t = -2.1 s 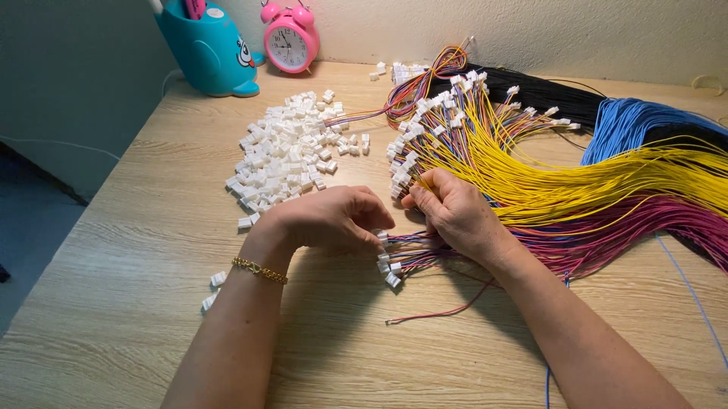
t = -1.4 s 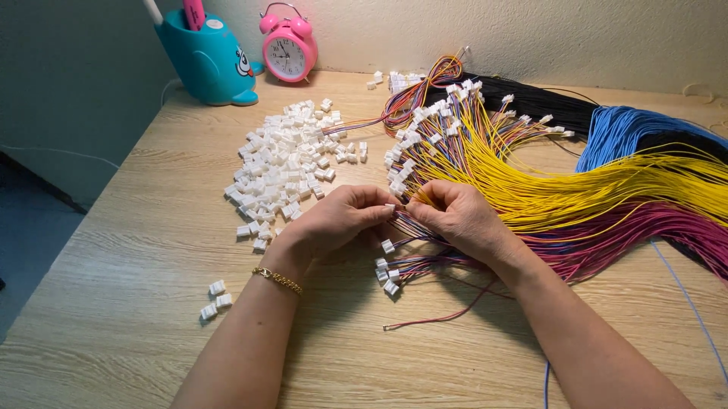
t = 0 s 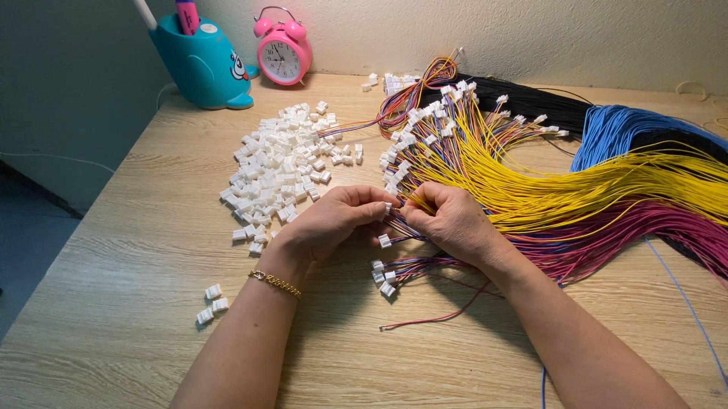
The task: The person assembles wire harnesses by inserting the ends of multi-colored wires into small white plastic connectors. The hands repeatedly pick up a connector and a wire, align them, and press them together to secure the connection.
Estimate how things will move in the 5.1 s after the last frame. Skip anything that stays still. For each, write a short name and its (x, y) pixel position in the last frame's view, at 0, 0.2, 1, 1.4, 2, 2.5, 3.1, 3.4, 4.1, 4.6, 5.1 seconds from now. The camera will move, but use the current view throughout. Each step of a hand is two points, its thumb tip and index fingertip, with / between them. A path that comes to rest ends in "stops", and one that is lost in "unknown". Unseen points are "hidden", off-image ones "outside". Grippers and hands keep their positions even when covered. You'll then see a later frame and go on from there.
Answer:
white wired connector: (388, 207) (389, 206) (392, 203) (396, 201) (395, 190) (398, 188) (403, 186) (403, 186) (402, 187) (401, 191) (393, 194)
white wired connector: (384, 240) (384, 240) (384, 240) (389, 231) (378, 223) (382, 216) (385, 210) (385, 211) (387, 215) (385, 223) (380, 225)
left hand: (388, 208)/(397, 205) (389, 209)/(398, 205) (391, 203)/(395, 203) (394, 203)/(401, 202) (398, 198)/(392, 190) (391, 194)/(394, 180) (388, 191)/(393, 176) (390, 192)/(393, 177) (393, 189)/(393, 180) (403, 194)/(399, 185) (390, 185)/(392, 176)
right hand: (408, 213)/(408, 214) (408, 212)/(408, 213) (408, 209)/(407, 212) (408, 206)/(406, 209) (404, 188)/(399, 194) (400, 196)/(398, 207) (404, 204)/(404, 202) (405, 202)/(405, 200) (408, 206)/(409, 204) (401, 203)/(404, 205) (395, 202)/(389, 205)

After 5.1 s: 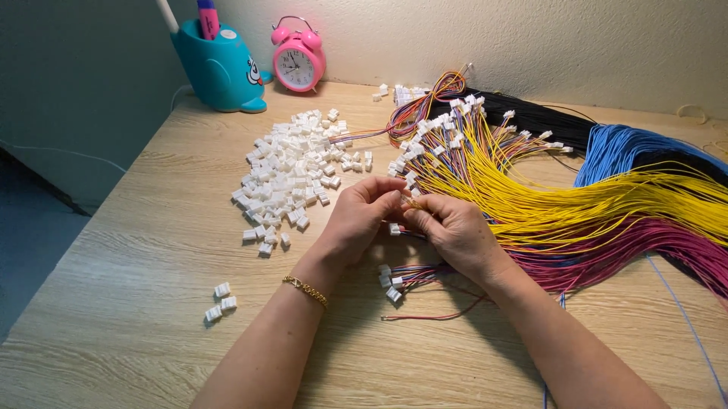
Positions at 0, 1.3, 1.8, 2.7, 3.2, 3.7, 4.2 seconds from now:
white wired connector: (395, 228) hidden (406, 210) (403, 211) (404, 205) (402, 202) hidden
loose blue wire: (545, 395) (545, 395) (545, 395) (545, 395) (545, 395) (545, 395) (520, 371)
left hand: (402, 191)/(404, 183) (410, 213)/(409, 205) (405, 217)/(405, 193) (405, 215)/(404, 186) (407, 209)/(408, 179) (399, 203)/(410, 178) (384, 235)/(391, 226)
right hand: (408, 208)/(402, 210) (417, 213)/(414, 213) (418, 216)/(415, 214) (419, 215)/(418, 217) (419, 201)/(414, 208) (407, 218)/(406, 229) (428, 174)/(428, 187)

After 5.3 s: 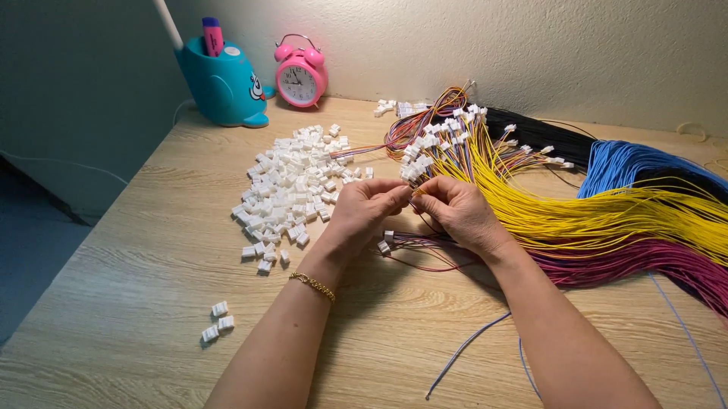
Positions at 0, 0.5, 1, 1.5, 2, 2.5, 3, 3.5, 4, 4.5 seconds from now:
white wired connector: (409, 191) (405, 192) (397, 199) (396, 200) (396, 202) (397, 201) (400, 202) (398, 192) (406, 187) hidden
left hand: (411, 190)/(408, 183) (405, 191)/(408, 188) (397, 200)/(400, 180) (399, 201)/(400, 183) (396, 202)/(398, 183) (398, 202)/(395, 181) (403, 202)/(395, 181) (396, 198)/(399, 183) (403, 182)/(403, 179) (384, 245)/(386, 229)
right hand: (411, 201)/(412, 201) (405, 193)/(407, 192) (412, 202)/(415, 204) (414, 202)/(415, 204) (414, 202)/(414, 202) (415, 204)/(413, 204) (410, 202)/(410, 202) (415, 182)/(410, 182) (406, 196)/(401, 196) (409, 208)/(405, 211)

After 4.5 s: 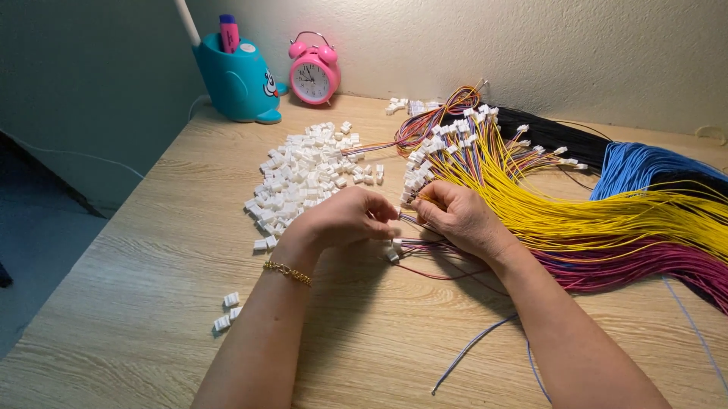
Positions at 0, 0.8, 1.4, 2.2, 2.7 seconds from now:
white wired connector: (394, 224) (398, 216) (401, 210) (407, 208) (407, 207)
left hand: (393, 241)/(395, 226) (391, 238)/(401, 227) (402, 216)/(405, 197) (412, 212)/(410, 190) (412, 210)/(410, 191)

